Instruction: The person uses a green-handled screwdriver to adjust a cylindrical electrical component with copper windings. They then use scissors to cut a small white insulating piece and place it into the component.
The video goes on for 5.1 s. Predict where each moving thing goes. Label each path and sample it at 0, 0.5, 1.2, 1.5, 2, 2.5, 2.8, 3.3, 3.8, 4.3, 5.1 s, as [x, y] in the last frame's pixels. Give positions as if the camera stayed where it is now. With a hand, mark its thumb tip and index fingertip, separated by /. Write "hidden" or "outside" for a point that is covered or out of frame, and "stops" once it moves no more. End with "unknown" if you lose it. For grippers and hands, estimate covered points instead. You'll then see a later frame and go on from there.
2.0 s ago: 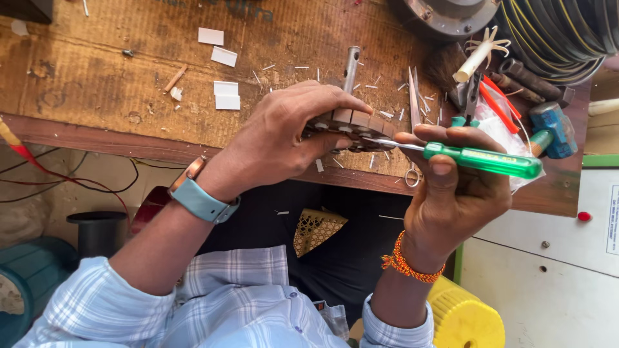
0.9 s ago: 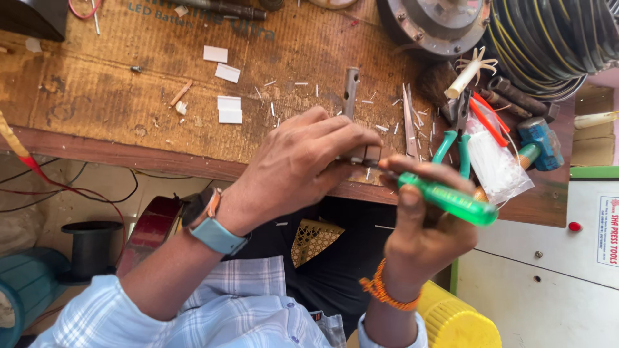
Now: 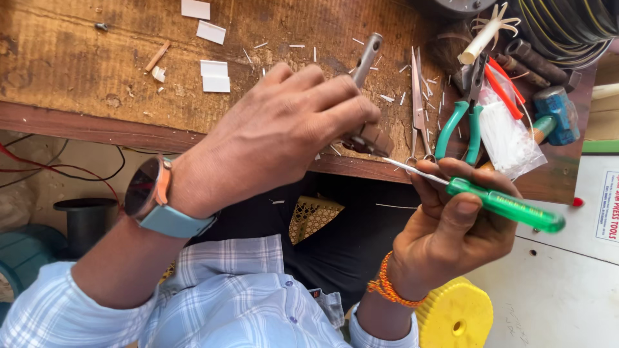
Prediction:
green-handled screwdriver: [476, 194] [444, 153] [411, 173] [428, 144] [428, 143] [496, 151] [557, 179] [477, 176] [419, 182] [523, 188] [459, 153]
slotted round motor stator with metal shaft: [346, 133] [331, 114] [331, 100] [321, 110] [322, 97] [308, 98] [313, 134] [321, 132] [299, 139] [322, 116] [333, 111]
left hand: [334, 129]/[370, 110] [309, 120]/[347, 83] [343, 120]/[341, 87] [340, 133]/[334, 95] [331, 121]/[339, 85] [308, 116]/[323, 77] [286, 145]/[334, 112] [328, 155]/[340, 113] [314, 148]/[321, 108] [332, 124]/[331, 97] [329, 129]/[340, 92]
right hand: [470, 193]/[473, 171] [435, 152]/[443, 127] [392, 155]/[402, 132] [404, 139]/[411, 116] [403, 142]/[408, 121] [503, 150]/[499, 127] [566, 176]/[561, 153] [486, 175]/[478, 158] [435, 179]/[416, 161] [547, 201]/[518, 173] [441, 151]/[449, 123]

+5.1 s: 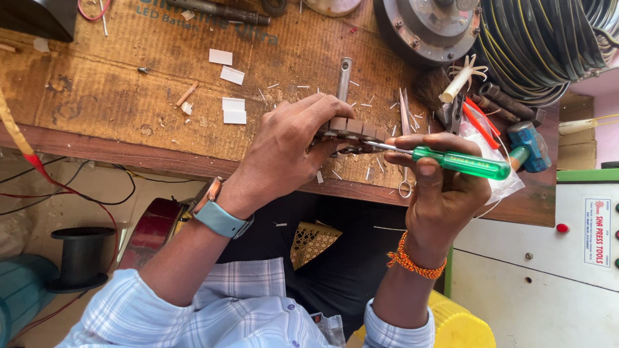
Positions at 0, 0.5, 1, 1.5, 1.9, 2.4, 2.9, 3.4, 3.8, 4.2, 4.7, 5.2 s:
green-handled screwdriver: [439, 159] [441, 154] [426, 168] [428, 160] [429, 149] [440, 160] [432, 148] [417, 151] [409, 162] [431, 164] [436, 151] [437, 142]
slotted round motor stator with metal shaft: [341, 130] [345, 130] [345, 122] [342, 125] [338, 120] [337, 127] [335, 120] [332, 124] [325, 131] [319, 139] [341, 125] [340, 124]
left hand: [337, 145]/[347, 115] [359, 150]/[363, 114] [354, 138]/[358, 114] [350, 142]/[360, 116] [345, 136]/[351, 111] [335, 140]/[345, 109] [314, 122]/[365, 87] [348, 147]/[354, 106] [342, 148]/[345, 120] [338, 156]/[337, 126] [342, 142]/[337, 112] [342, 144]/[335, 114]
right hand: [426, 157]/[431, 138] [423, 149]/[427, 136] [409, 155]/[413, 149] [410, 149]/[411, 142] [415, 143]/[413, 134] [437, 157]/[428, 141] [436, 150]/[426, 134] [404, 146]/[403, 135] [399, 157]/[397, 146] [432, 162]/[420, 149] [434, 153]/[430, 135] [439, 145]/[430, 132]

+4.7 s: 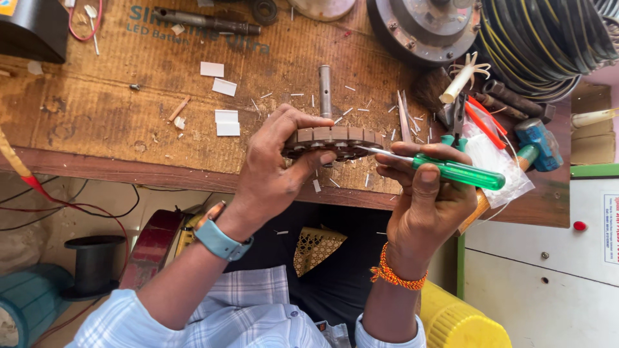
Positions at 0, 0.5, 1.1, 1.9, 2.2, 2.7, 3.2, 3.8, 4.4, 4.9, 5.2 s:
green-handled screwdriver: [433, 165] [435, 156] [437, 167] [432, 169] [437, 159] [433, 179] [423, 178] [419, 173] [422, 170] [432, 162] [425, 172]
left hand: [335, 157]/[329, 127] [336, 160]/[326, 129] [328, 164]/[325, 132] [331, 163]/[334, 130] [352, 168]/[352, 123] [360, 158]/[359, 130] [352, 156]/[352, 129] [354, 157]/[354, 127] [344, 156]/[346, 125] [334, 159]/[339, 127] [326, 159]/[341, 122]
right hand: [430, 169]/[428, 147] [436, 160]/[428, 144] [433, 168]/[426, 153] [418, 165]/[419, 156] [415, 156]/[419, 145] [415, 170]/[418, 160] [404, 168]/[412, 153] [398, 161]/[399, 153] [409, 168]/[406, 153] [439, 164]/[421, 155] [416, 169]/[410, 155]

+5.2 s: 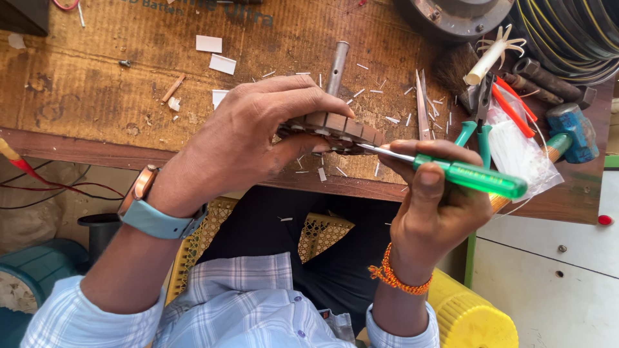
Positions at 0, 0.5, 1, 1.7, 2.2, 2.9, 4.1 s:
green-handled screwdriver: [443, 168] [418, 176] [419, 169] [398, 191] [462, 198] [440, 182] [441, 183]
slotted round motor stator with metal shaft: [329, 129] [314, 131] [315, 132] [311, 127] [312, 144] [331, 144] [333, 148]
left hand: [328, 150]/[347, 108] [337, 153]/[335, 120] [332, 154]/[327, 119] [329, 147]/[328, 111] [329, 161]/[334, 129] [338, 166]/[352, 127] [339, 172]/[350, 138]
right hand: [432, 166]/[426, 147] [387, 163]/[395, 152] [395, 165]/[399, 150] [369, 174]/[377, 159] [459, 199]/[442, 172] [427, 180]/[428, 160] [441, 187]/[429, 165]

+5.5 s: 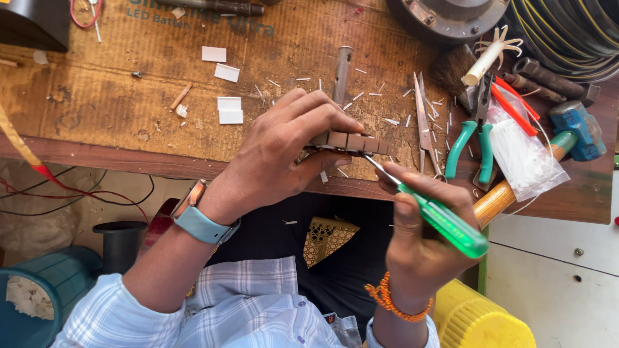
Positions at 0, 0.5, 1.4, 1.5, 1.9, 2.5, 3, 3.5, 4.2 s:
green-handled screwdriver: [426, 206] [434, 174] [427, 141] [424, 149] [432, 154] [445, 157] [415, 164] [397, 188] [433, 173]
slotted round motor stator with metal shaft: [340, 142] [335, 137] [342, 123] [342, 122] [338, 127] [320, 144] [311, 142] [309, 136] [300, 134]
left hand: [345, 164]/[354, 127] [346, 155]/[354, 124] [338, 140]/[347, 108] [340, 139]/[346, 109] [330, 143]/[343, 114] [326, 157]/[347, 122] [322, 170]/[340, 119] [325, 155]/[323, 124] [314, 151]/[314, 117]
right hand: [403, 190]/[411, 181] [403, 156]/[410, 151] [407, 138]/[403, 123] [407, 142]/[402, 130] [418, 150]/[409, 133] [452, 159]/[430, 143] [409, 167]/[401, 148] [370, 178]/[379, 159] [434, 175]/[422, 156]

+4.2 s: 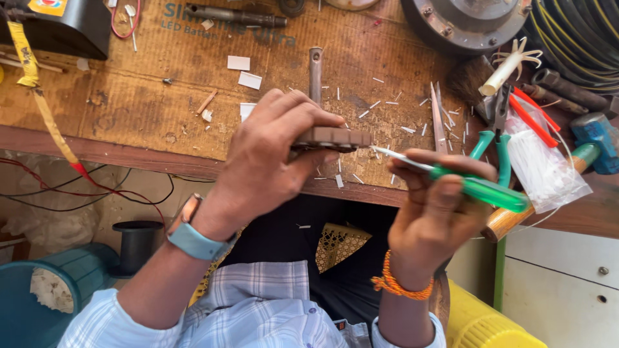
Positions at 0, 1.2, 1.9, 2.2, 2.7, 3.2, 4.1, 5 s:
green-handled screwdriver: [453, 179] [432, 172] [438, 171] [431, 179] [551, 154] [566, 168] [502, 148] [464, 135]
slotted round motor stator with metal shaft: [321, 138] [339, 142] [337, 142] [336, 139] [337, 146] [342, 151] [344, 145] [349, 151]
left hand: [334, 155]/[335, 122] [349, 169]/[360, 125] [347, 161]/[358, 129] [351, 159]/[361, 124] [344, 162]/[355, 134] [348, 170]/[363, 139] [366, 167]/[364, 135] [361, 179]/[375, 140]
right hand: [453, 180]/[441, 162] [407, 159]/[414, 151] [425, 170]/[421, 153] [422, 181]/[416, 157] [566, 154]/[535, 138] [576, 175]/[548, 162] [511, 142]/[493, 135] [466, 124]/[457, 118]

